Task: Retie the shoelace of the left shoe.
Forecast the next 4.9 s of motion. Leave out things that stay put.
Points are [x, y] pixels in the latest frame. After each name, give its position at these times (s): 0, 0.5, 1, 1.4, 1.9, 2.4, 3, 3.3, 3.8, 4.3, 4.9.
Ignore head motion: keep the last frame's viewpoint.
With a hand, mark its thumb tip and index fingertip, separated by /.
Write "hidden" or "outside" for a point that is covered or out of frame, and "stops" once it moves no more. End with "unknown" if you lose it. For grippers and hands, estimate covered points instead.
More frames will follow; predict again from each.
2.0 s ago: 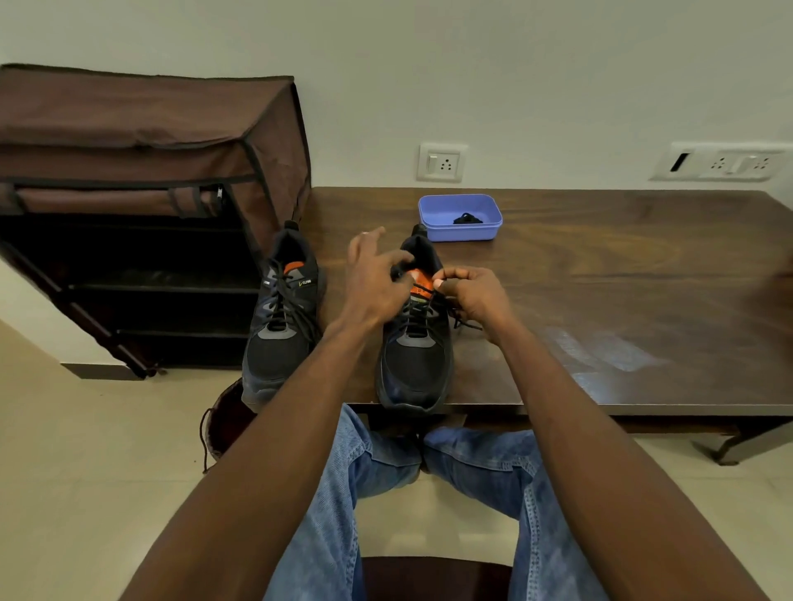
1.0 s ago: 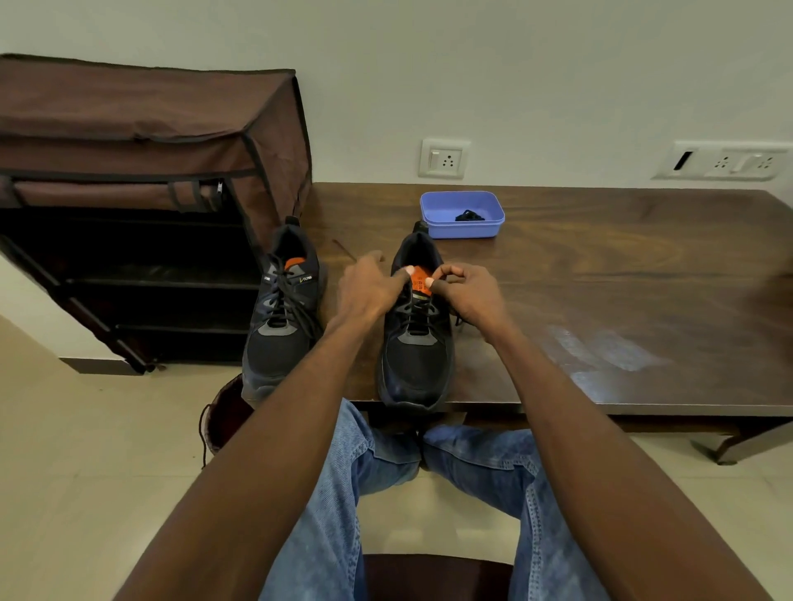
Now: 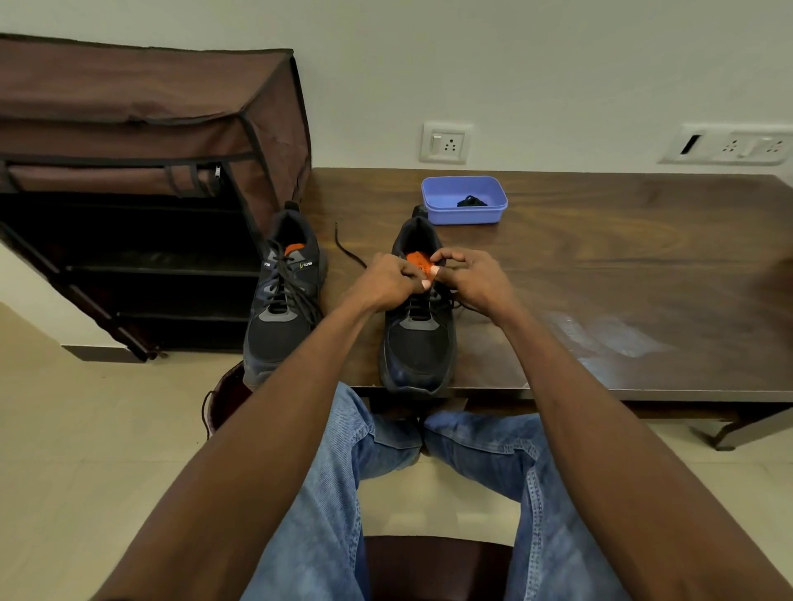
black shoelace: [419, 299] [416, 292] [418, 290] [419, 294] [414, 289] [420, 297] [381, 291] [410, 298] [410, 298] [405, 297] [420, 291]
left hand: [425, 285]/[429, 286] [394, 251]/[388, 244] [389, 245]/[394, 249] [395, 262]/[403, 241] [363, 224]/[366, 227] [427, 280]/[426, 270] [334, 243]/[337, 235] [399, 246]/[388, 249] [387, 269]/[390, 260] [399, 261]/[390, 252] [401, 261]/[391, 252]
right hand: [429, 270]/[426, 262] [432, 271]/[429, 260] [431, 269]/[428, 259] [430, 269]/[427, 258] [430, 271]/[429, 259] [432, 270]/[430, 263] [431, 270]/[428, 258] [424, 270]/[419, 261] [437, 273]/[418, 256] [412, 289]/[404, 288] [468, 276]/[462, 266]

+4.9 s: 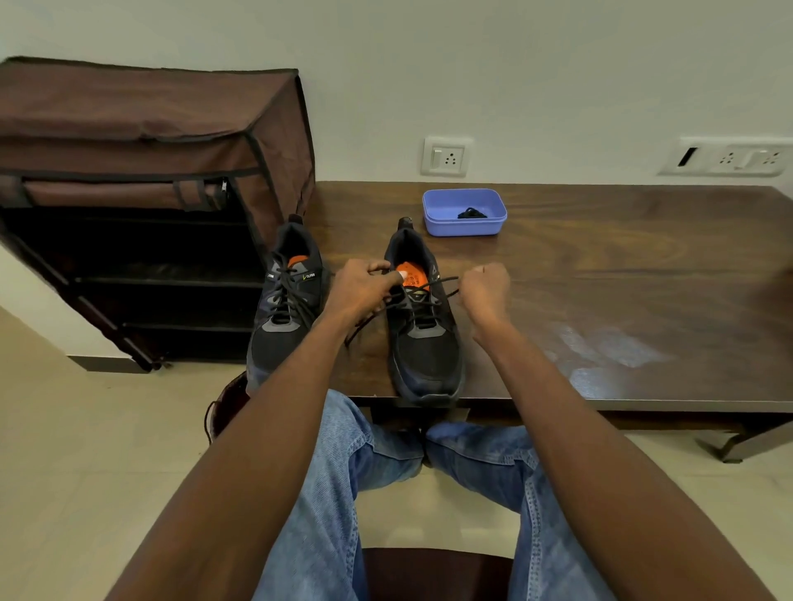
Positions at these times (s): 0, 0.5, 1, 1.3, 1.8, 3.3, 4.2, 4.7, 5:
black shoelace: [421, 301] [421, 302] [420, 304] [420, 304] [428, 304] [426, 311] [417, 312] [438, 303] [425, 311]
left hand: [402, 272]/[393, 264] [402, 271]/[393, 265] [400, 271]/[389, 261] [400, 271]/[393, 262] [398, 272]/[393, 265] [400, 269]/[401, 273] [400, 272]/[401, 273] [402, 271]/[403, 279] [399, 272]/[400, 285]
right hand: [468, 287]/[462, 277] [457, 271]/[446, 270] [429, 284]/[425, 264] [436, 278]/[425, 289] [460, 270]/[454, 252] [429, 281]/[439, 256] [419, 298]/[415, 298] [461, 279]/[455, 279] [424, 299]/[417, 294]

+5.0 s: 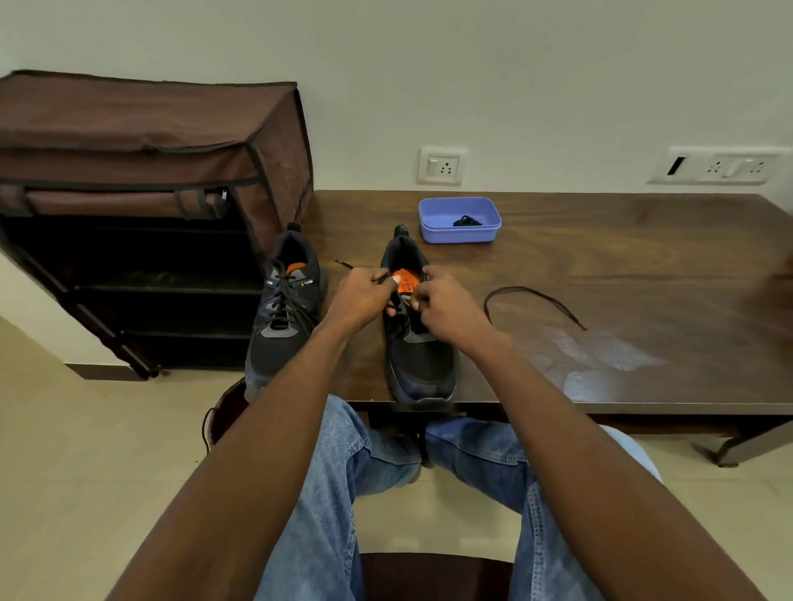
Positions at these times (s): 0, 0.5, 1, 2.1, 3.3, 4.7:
black shoelace: [421, 316] [449, 308] [423, 317] [448, 313] [472, 320] [456, 320]
left hand: [396, 278]/[397, 290] [397, 277]/[399, 283] [394, 278]/[395, 279] [395, 279]/[395, 275] [393, 276]/[392, 273] [421, 308]/[417, 312]
right hand: [420, 304]/[413, 299] [497, 279]/[493, 275] [425, 306]/[414, 296] [502, 251]/[494, 254] [525, 276]/[532, 269] [438, 296]/[429, 278]

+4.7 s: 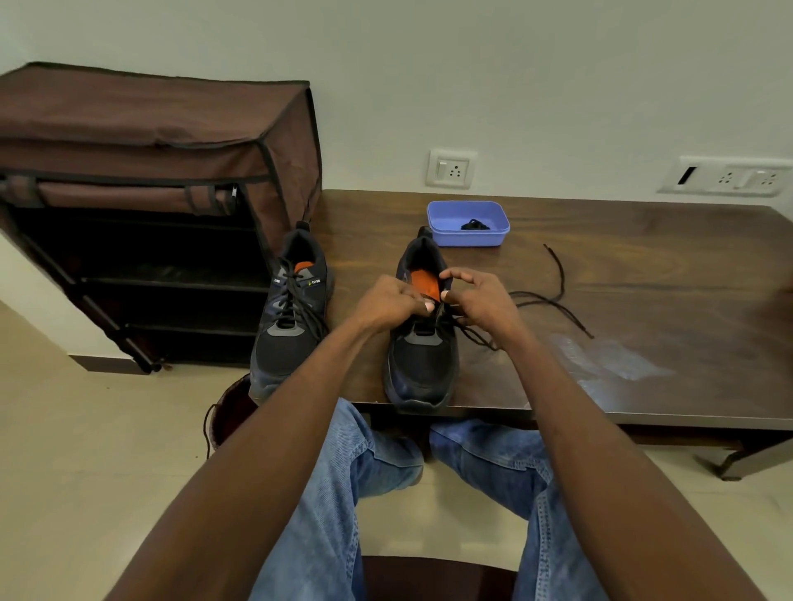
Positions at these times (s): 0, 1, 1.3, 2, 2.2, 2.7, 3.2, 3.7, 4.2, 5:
black shoelace: [462, 323] [459, 322] [427, 314] [426, 316] [420, 310] [427, 318] [418, 313] [424, 318] stops
left hand: [428, 310]/[424, 315] [427, 311]/[429, 308] [362, 266]/[367, 262] [392, 265]/[394, 262] [346, 251]/[351, 246] [429, 305]/[429, 301] [355, 259]/[363, 254] [429, 311]/[428, 305] [357, 268]/[348, 250] [400, 291]/[419, 280]

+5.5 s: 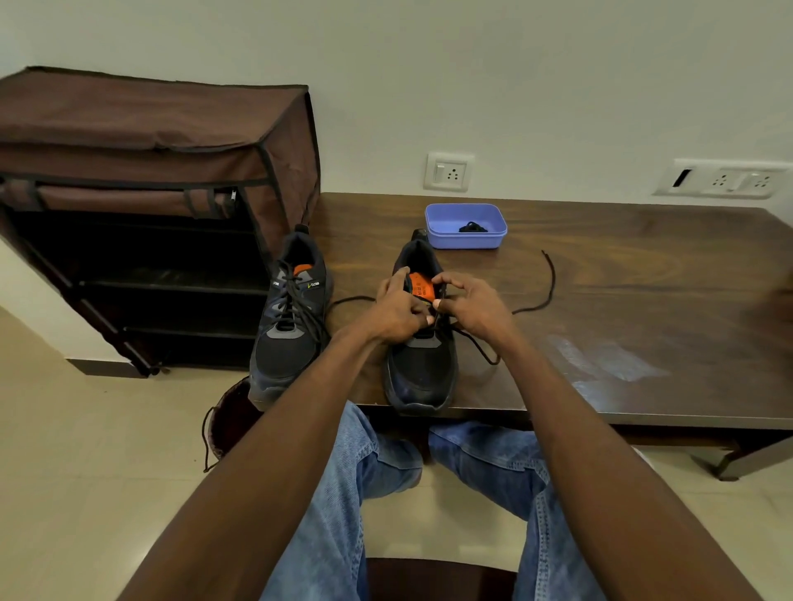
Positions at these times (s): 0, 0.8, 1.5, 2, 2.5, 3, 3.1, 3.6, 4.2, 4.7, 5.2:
black shoelace: [426, 325] [411, 315] [416, 320] [417, 321] [396, 317] [414, 322] [414, 322] [380, 315] [392, 327] [383, 322] [417, 325]
left hand: [429, 319]/[427, 327] [393, 280]/[398, 279] [417, 298]/[405, 289] [413, 292]/[419, 284] [377, 263]/[364, 249] [426, 313]/[430, 303] [426, 317]/[424, 321] [333, 266]/[335, 259] [412, 313]/[404, 283] [364, 283]/[365, 278] [420, 294]/[407, 293]

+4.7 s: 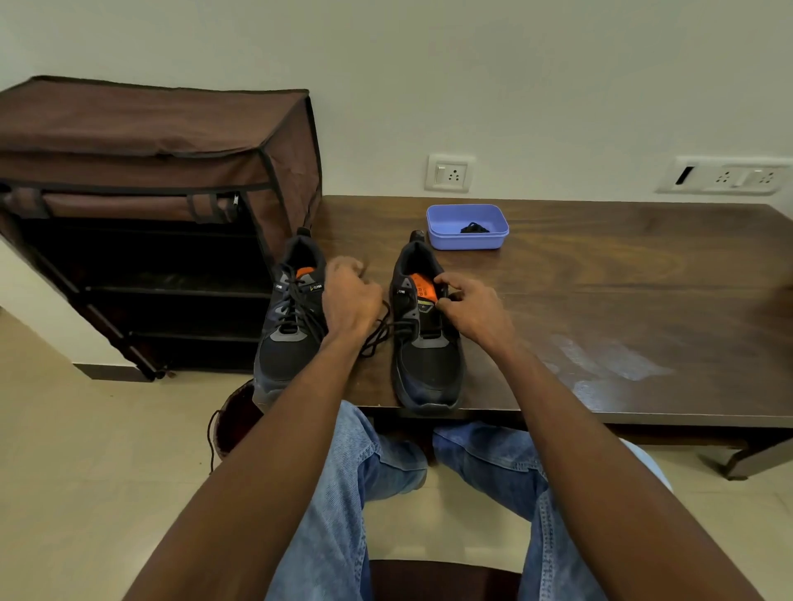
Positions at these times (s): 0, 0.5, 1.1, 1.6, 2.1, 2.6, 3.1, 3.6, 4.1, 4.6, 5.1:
black shoelace: [385, 325] [420, 328] [398, 332] [403, 329] [408, 327] [413, 324] [423, 319] [440, 315] [425, 322] [437, 319] [446, 318]
left hand: [366, 286]/[367, 281] [422, 296]/[410, 295] [408, 293]/[409, 295] [408, 292]/[406, 300] [414, 290]/[410, 301] [414, 290]/[410, 304] [414, 287]/[408, 306] [414, 288]/[410, 303] [413, 289]/[408, 305] [414, 289]/[408, 306] [411, 289]/[403, 310]
right hand: [437, 300]/[432, 275] [439, 305]/[435, 273] [430, 311]/[416, 291] [452, 306]/[442, 312] [433, 313]/[421, 296] [443, 308]/[437, 316] [456, 299]/[445, 278] [507, 275]/[499, 284] [442, 312]/[430, 292] [460, 293]/[447, 297] [482, 281]/[475, 262]

